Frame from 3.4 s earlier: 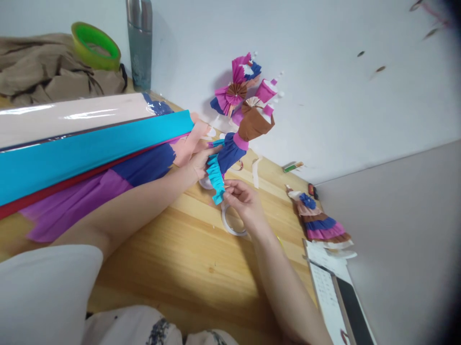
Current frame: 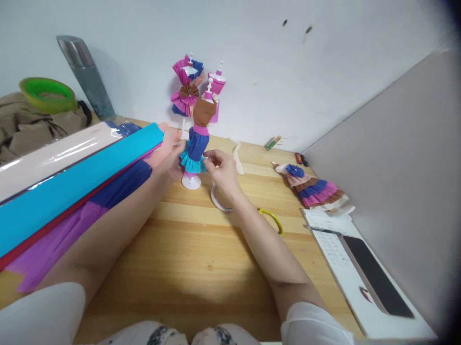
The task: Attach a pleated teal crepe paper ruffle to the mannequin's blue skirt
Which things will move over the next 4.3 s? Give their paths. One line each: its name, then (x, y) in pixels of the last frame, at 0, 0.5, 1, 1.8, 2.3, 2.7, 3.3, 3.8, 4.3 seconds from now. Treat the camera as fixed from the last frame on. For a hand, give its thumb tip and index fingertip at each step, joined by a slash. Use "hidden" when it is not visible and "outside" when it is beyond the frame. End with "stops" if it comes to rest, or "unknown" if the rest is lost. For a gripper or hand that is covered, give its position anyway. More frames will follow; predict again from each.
mannequin with blue skirt and brown bodice: hidden hidden hidden (193, 137) (190, 154) (191, 160) (188, 161) (187, 164) (196, 147)
pleated teal paper ruffle: (192, 164) (191, 164) (191, 168) (191, 162) (192, 162) (192, 167) (189, 170) (188, 173) (188, 165)
right hand: (204, 160)/(201, 157) (200, 160)/(198, 158) (201, 163)/(198, 162) (201, 162)/(197, 161) (200, 163)/(197, 161) (199, 164)/(196, 163) (197, 166)/(194, 166) (195, 168)/(192, 168) (197, 165)/(194, 164)

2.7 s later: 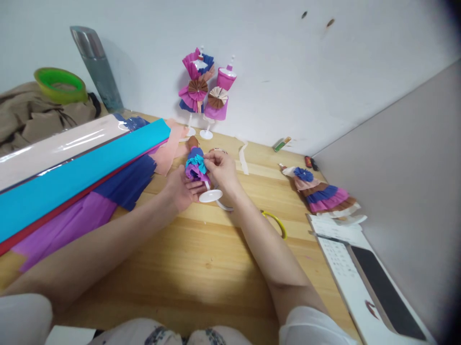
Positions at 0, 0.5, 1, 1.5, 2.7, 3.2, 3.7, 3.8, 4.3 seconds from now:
mannequin with blue skirt and brown bodice: (195, 156) (192, 157) (191, 160) (201, 143) (212, 138) (211, 140) (207, 140) (206, 140) (203, 142)
pleated teal paper ruffle: (196, 164) (193, 166) (191, 169) (192, 161) (192, 167) (188, 169) (184, 168) (182, 167) (180, 168)
left hand: (185, 163)/(198, 169) (191, 182)/(189, 176) (201, 185)/(197, 179) (207, 181)/(200, 173) (199, 165)/(195, 158) (197, 164)/(193, 160) unknown
right hand: (204, 161)/(200, 160) (201, 163)/(198, 163) (199, 164)/(196, 164) (202, 161)/(198, 161) (196, 170)/(196, 168) (191, 177)/(192, 170) (188, 175)/(189, 169) (186, 173)/(187, 168) (182, 173)/(184, 168)

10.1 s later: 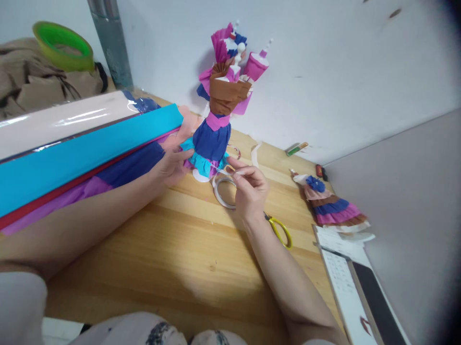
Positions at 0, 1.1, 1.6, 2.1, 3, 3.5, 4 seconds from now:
scissors with red and yellow handles: (272, 224) (272, 224) (272, 224) (269, 218) (282, 229) (230, 223) (220, 199)
right hand: (232, 174)/(235, 176) (213, 185)/(212, 189) (204, 197)/(193, 196) (266, 213)/(258, 203) (280, 232)/(277, 215) (241, 216)/(211, 219) (222, 189)/(210, 201)

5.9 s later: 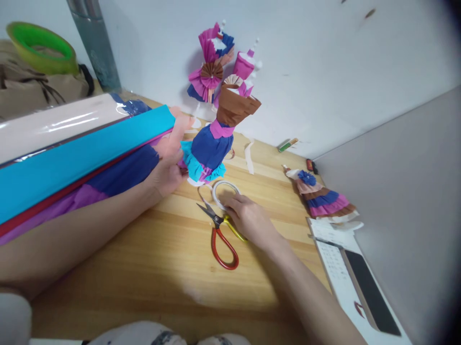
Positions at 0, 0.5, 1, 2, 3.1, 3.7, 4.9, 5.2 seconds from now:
pleated teal paper ruffle: (194, 168) (193, 165) (191, 165) (192, 165) (195, 164) (189, 161) stops
left hand: (188, 150)/(192, 148) (187, 155)/(194, 150) (190, 169)/(197, 159) (190, 169)/(194, 156) (193, 169)/(194, 160) (195, 173)/(196, 159) (201, 165)/(189, 167) (199, 168)/(194, 165)
right hand: (229, 207)/(222, 205) (214, 187)/(206, 180) (207, 180)/(202, 173) (205, 176)/(202, 180) (212, 169)/(209, 172) (204, 174)/(200, 180) (197, 174)/(195, 178) (201, 175)/(198, 180)

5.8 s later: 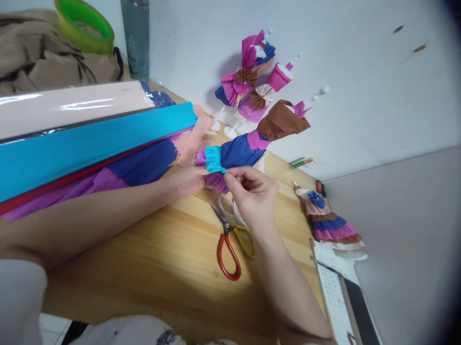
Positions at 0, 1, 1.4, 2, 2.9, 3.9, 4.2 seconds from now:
pleated teal paper ruffle: (214, 160) (220, 168) (217, 168) (209, 156) (218, 169) stops
right hand: (225, 175)/(220, 179) (237, 182)/(231, 186) (229, 185)/(223, 192) (219, 160)/(216, 169) (234, 184)/(227, 190) (235, 181)/(230, 186) (236, 182)/(230, 183)

